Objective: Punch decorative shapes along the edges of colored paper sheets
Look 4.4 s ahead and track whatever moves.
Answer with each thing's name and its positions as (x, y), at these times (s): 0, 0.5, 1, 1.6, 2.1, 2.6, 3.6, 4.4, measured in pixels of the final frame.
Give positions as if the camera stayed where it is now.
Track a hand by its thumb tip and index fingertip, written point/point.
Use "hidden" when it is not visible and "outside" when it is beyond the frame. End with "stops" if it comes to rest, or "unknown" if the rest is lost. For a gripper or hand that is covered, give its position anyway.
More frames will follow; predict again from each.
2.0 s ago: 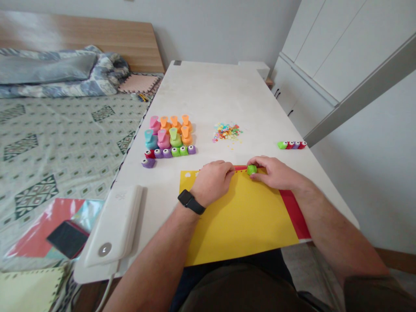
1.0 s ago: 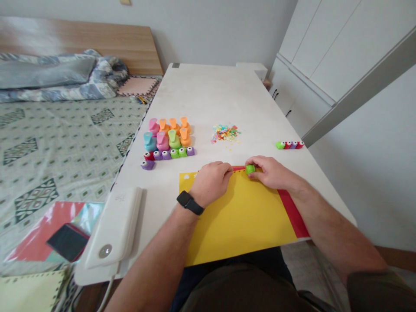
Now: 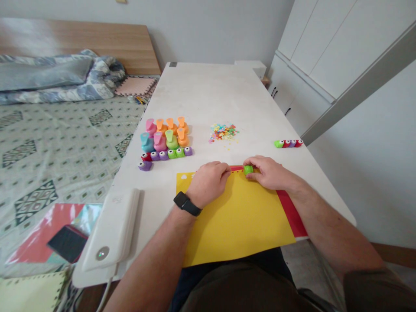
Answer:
small green paper punch: (248, 169) (247, 169) (248, 170) (248, 170) (249, 165) (253, 152) (237, 140) (228, 139)
left hand: (229, 172)/(230, 175) (246, 182)/(238, 168) (254, 178)/(247, 169) (252, 181)/(245, 168) (234, 170)/(232, 173) (234, 171)/(233, 174) (232, 175)/(232, 178) (232, 175)/(231, 178)
right hand: (247, 176)/(244, 170) (247, 175)/(243, 168) (249, 174)/(244, 169) (248, 175)/(244, 168) (247, 171)/(245, 164) (252, 154)/(250, 149) (236, 136)/(236, 141) (225, 136)/(226, 140)

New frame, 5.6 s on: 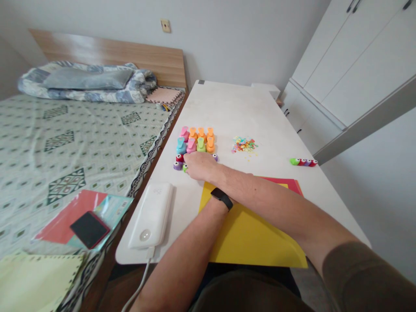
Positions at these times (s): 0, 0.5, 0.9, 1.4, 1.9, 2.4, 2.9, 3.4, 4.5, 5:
small green paper punch: (294, 161) (294, 161) (294, 161) (295, 161) (285, 160) (272, 178) stops
right hand: (186, 170)/(188, 164) (184, 168)/(189, 163) (205, 162)/(209, 158) (293, 161)/(294, 155) (286, 164)/(287, 160) (274, 183)/(268, 174) (275, 182)/(271, 172) (272, 182)/(269, 173) (273, 181)/(272, 172) (272, 182)/(274, 173)

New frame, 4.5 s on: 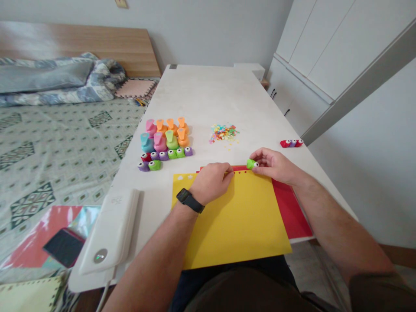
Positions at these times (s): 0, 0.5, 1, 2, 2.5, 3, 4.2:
right hand: (253, 171)/(252, 161) (252, 171)/(254, 161) (253, 174)/(254, 162) (252, 174)/(252, 164) (251, 177)/(245, 166) (251, 175)/(246, 168) (250, 176)/(247, 170)

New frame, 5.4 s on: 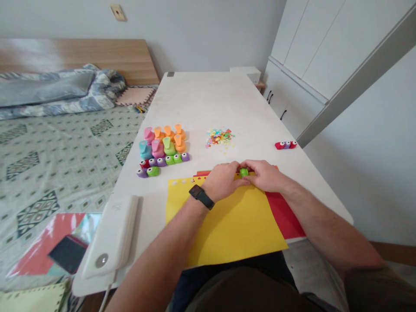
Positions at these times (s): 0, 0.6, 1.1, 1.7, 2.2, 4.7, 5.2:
small green paper punch: (244, 172) (244, 175) (244, 165) (245, 157) (228, 140) (162, 174) (160, 171)
left hand: (251, 181)/(241, 172) (249, 184)/(240, 172) (231, 178)/(230, 177) stops
right hand: (245, 178)/(239, 173) (244, 181)/(239, 175) (242, 169)/(240, 164) (247, 151)/(243, 159) (225, 134)/(229, 144) (161, 176)/(164, 171) (159, 174)/(162, 167)

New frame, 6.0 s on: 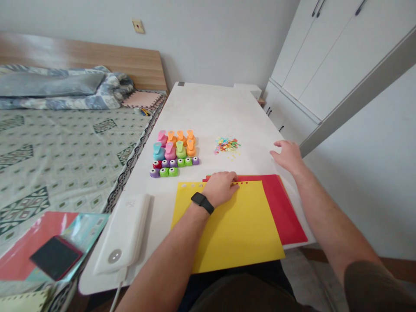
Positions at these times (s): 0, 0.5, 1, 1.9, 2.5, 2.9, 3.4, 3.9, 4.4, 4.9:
small red paper punch: (280, 157) (281, 156) (257, 171) (255, 175) stops
right hand: (271, 151)/(273, 146) (279, 158)/(281, 155) (256, 177)/(254, 166) (251, 184)/(250, 173) (251, 185)/(250, 175) (252, 186)/(249, 177) stops

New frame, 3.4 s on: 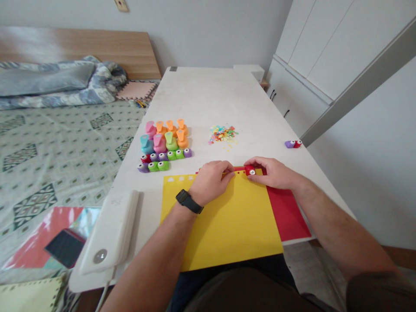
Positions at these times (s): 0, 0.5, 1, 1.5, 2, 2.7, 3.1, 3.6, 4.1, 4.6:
left hand: (233, 174)/(233, 174) (232, 174)/(233, 174) (233, 174)/(233, 175) (233, 174)/(234, 175) (234, 174)/(233, 174) (255, 179)/(247, 170) (255, 179)/(247, 170) (254, 178)/(248, 171) (254, 178)/(247, 170) (244, 175)/(240, 170)

